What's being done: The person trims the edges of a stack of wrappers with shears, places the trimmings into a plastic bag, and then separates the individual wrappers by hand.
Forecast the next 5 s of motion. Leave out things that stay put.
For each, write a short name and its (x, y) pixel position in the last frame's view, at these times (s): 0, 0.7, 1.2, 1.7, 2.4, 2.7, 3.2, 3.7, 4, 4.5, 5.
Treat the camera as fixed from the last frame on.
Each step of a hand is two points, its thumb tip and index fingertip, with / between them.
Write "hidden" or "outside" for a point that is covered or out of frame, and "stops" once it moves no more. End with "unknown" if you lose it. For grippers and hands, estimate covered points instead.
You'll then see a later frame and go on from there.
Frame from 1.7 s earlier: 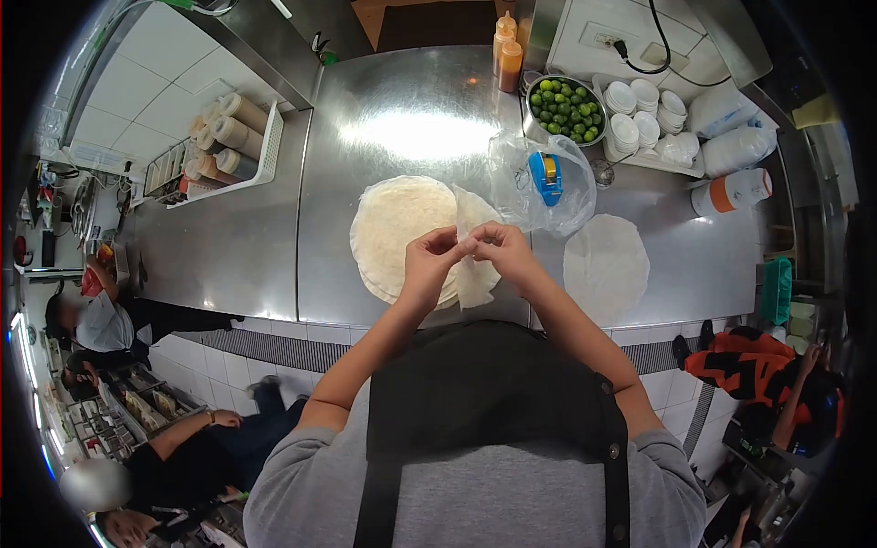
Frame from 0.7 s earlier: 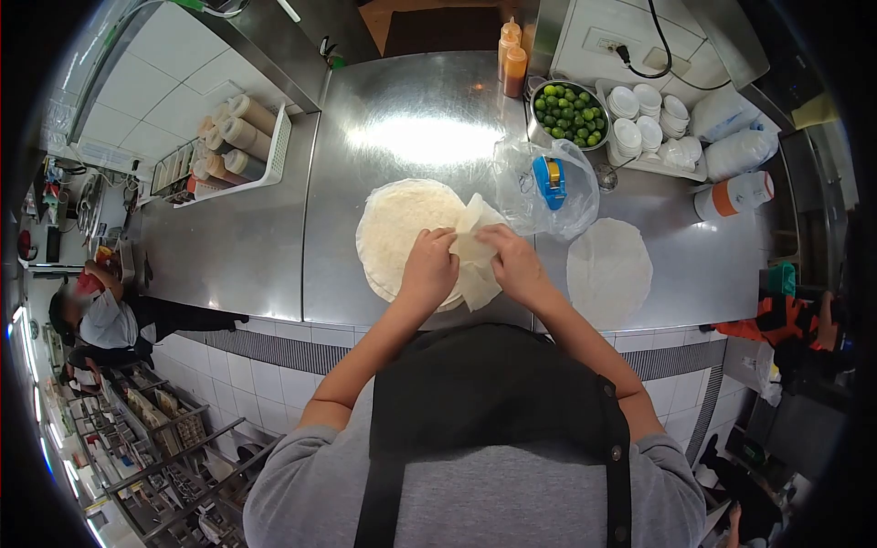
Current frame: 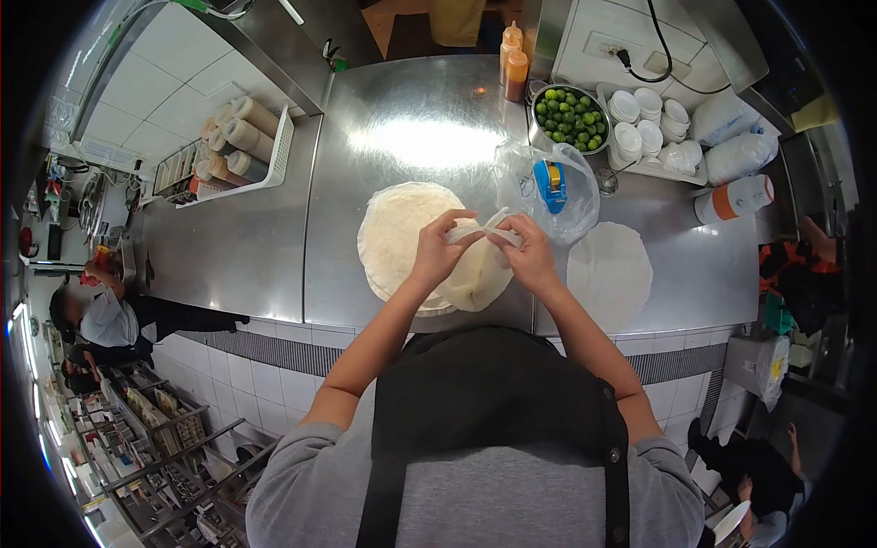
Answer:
thin translucent round wrapper: (484, 260) (558, 225) (538, 240) (583, 245) (618, 276) (619, 277) (614, 276) (602, 276) stops
thin round wrapper with a small tear: (473, 266) (414, 242) (415, 240) (415, 242) (415, 242) (415, 242) (415, 242) (422, 254) (418, 251) (423, 257) (468, 262)
left hand: (477, 234)/(469, 233) (367, 221)/(362, 219) (430, 219)/(422, 204) (526, 261)/(541, 219) (579, 252)/(600, 225) (573, 257)/(598, 238) (579, 262)/(601, 237) (397, 260)/(392, 248) (361, 259)/(358, 263) (402, 221)/(402, 229) (444, 236)/(442, 238)
right hand: (496, 236)/(503, 230) (604, 194)/(611, 207) (571, 202)/(566, 203) (623, 239)/(616, 226) (642, 286)/(654, 262) (647, 282)/(651, 260) (641, 260)/(639, 252) (591, 246)/(595, 236) (470, 267)/(463, 257) (425, 277)/(433, 263) (458, 252)/(459, 250)

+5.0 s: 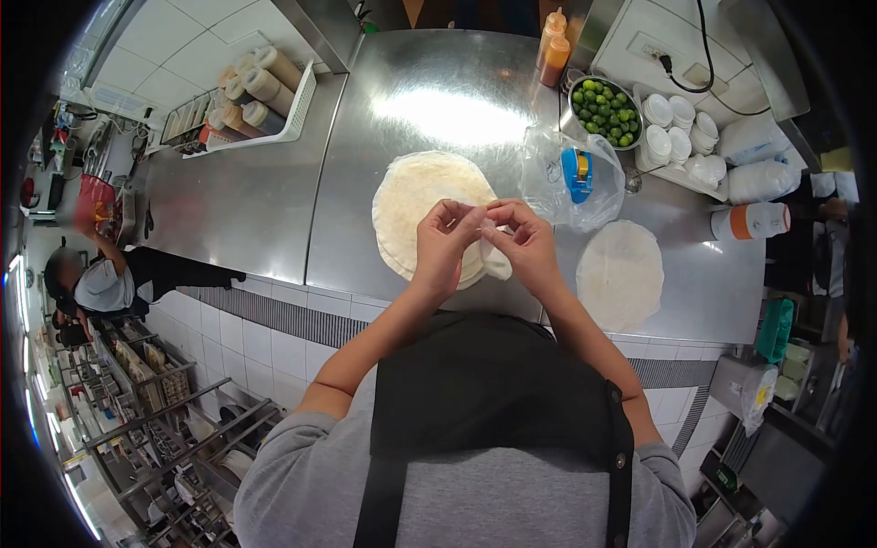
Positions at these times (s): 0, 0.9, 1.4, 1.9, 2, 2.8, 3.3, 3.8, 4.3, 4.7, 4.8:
thin round wrapper with a small tear: (489, 240) (500, 232) (503, 222) (479, 204) (466, 189) (464, 191) (479, 204) (495, 218) (492, 225) stops
left hand: (473, 208)/(470, 211) (499, 232)/(492, 218) (489, 230)/(491, 227) (425, 170)/(445, 168) (406, 171)/(436, 172) (442, 219)/(444, 209) (454, 200)/(456, 193) (485, 218)/(482, 213) (488, 209)/(487, 209) (491, 205)/(487, 211) (495, 211)/(490, 215)
right hand: (486, 227)/(487, 225) (509, 206)/(513, 209) (524, 191)/(523, 192) (524, 171)/(530, 143) (513, 183)/(519, 152) (478, 240)/(484, 223) (497, 195)/(489, 202) (500, 210)/(495, 201) (504, 215)/(496, 202) (505, 208)/(498, 209) (505, 204)/(502, 211)

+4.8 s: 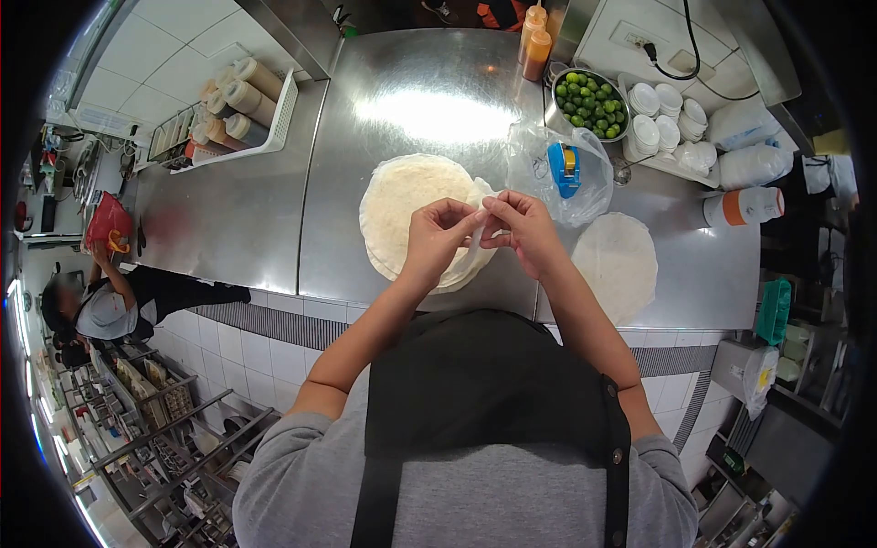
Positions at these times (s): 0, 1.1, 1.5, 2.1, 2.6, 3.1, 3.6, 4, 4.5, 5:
thin round wrapper with a small tear: (480, 226) (490, 228) (489, 230) (487, 230) (482, 238) (487, 236) (496, 225) (489, 222) (493, 236) (501, 243)
left hand: (480, 213)/(476, 217) (479, 227)/(477, 226) (474, 225)/(474, 230) (475, 226)/(473, 232) (485, 231)/(480, 243) (495, 233)/(485, 202) (489, 220)/(487, 216) (478, 211)/(468, 215) (490, 206)/(485, 204) (494, 213)/(494, 217)
right hand: (490, 206)/(487, 213) (487, 216)/(486, 220) (486, 223)/(485, 227) (491, 230)/(497, 233) (487, 235)/(489, 240) (496, 239)/(503, 236) (512, 213)/(530, 219) (510, 215)/(523, 219) (514, 212)/(520, 222) (504, 210)/(517, 206)

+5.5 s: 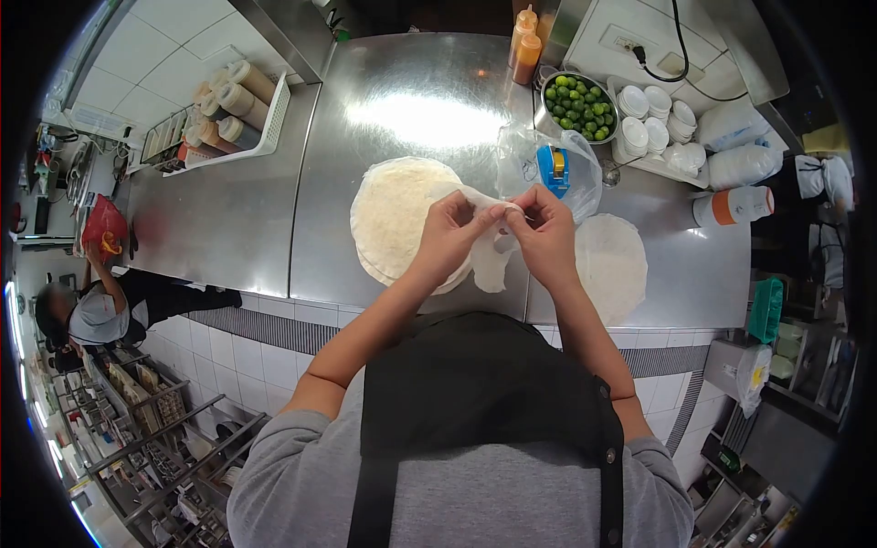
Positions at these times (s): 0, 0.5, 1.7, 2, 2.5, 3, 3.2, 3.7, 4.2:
thin round wrapper with a small tear: (491, 238) (495, 217) (507, 231) (509, 228) (511, 219) (507, 240) (494, 248) (508, 222) (506, 249)
left hand: (497, 210)/(485, 219) (491, 200)/(478, 207) (505, 218)/(498, 212) (506, 224)/(500, 217) (504, 217)/(500, 212) (505, 221)/(490, 220) (502, 245)/(475, 243) (501, 223)/(489, 223) (515, 234)/(505, 242)
right hand: (505, 209)/(512, 215) (513, 205)/(515, 191) (512, 222)/(525, 232) (518, 228)/(532, 233) (515, 237)/(526, 235) (514, 223)/(523, 224) (512, 242)/(524, 238) (521, 241)/(531, 238) (523, 251)/(528, 247)

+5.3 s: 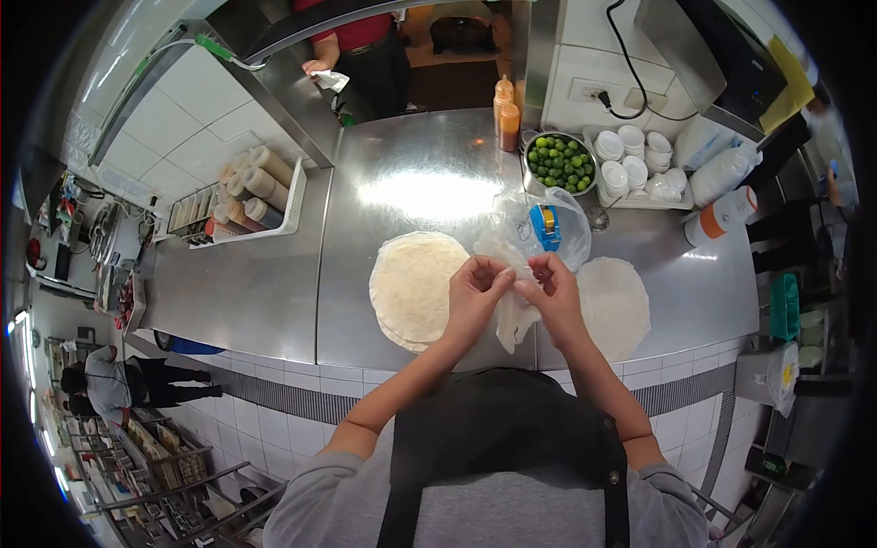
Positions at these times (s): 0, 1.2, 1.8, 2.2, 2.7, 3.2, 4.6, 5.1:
thin round wrapper with a small tear: (511, 292) (511, 278) (515, 290) (516, 271) (505, 293) (469, 311) (437, 313) (435, 316)
left hand: (509, 274)/(503, 274) (510, 263)/(485, 275) (509, 274)/(515, 261) (512, 280)/(513, 279) (498, 276)/(493, 279) (464, 275)/(438, 281) (428, 277)/(422, 282) (426, 284)/(421, 293)
right hand: (519, 284)/(527, 275) (528, 261)/(527, 268) (514, 278)/(530, 286) (515, 294)/(530, 300) (505, 287)/(515, 290) (483, 281)/(488, 279) (443, 287)/(451, 287) (448, 291)/(453, 286)

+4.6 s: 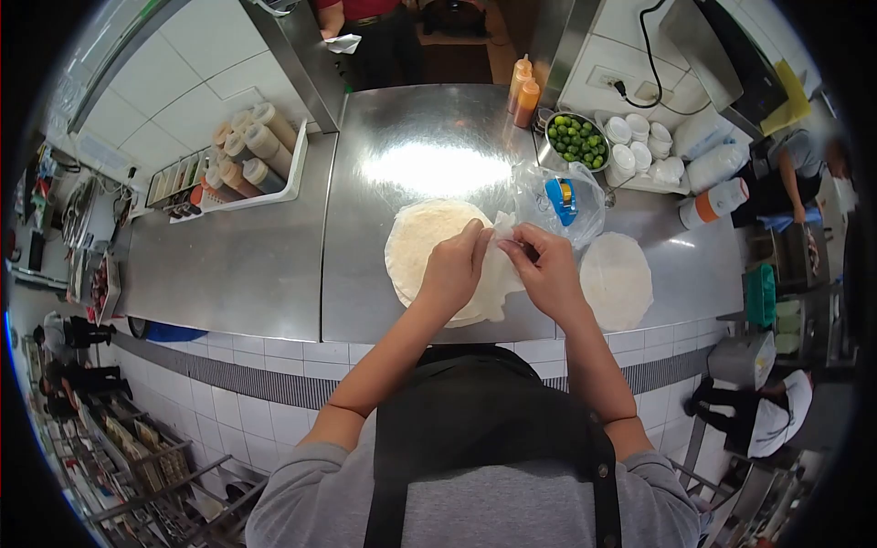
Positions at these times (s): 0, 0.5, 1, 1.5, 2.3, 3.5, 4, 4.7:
thin round wrapper with a small tear: (496, 271) (497, 273) (455, 260) (456, 253) (459, 251) (469, 250) (474, 243) (479, 241)
left hand: (485, 234)/(476, 240) (489, 240)/(480, 250) (473, 249)/(453, 245) (448, 224)/(426, 240) (455, 218)/(450, 214) (480, 226)/(462, 216) (476, 220)/(476, 213) (464, 207)/(458, 205)
right hand: (507, 243)/(511, 244) (513, 246)/(514, 242) (461, 241)/(464, 241) (471, 229)/(471, 230) (481, 218)/(474, 221) (489, 232)/(493, 232) (493, 229)/(502, 232) (489, 226)/(500, 228)

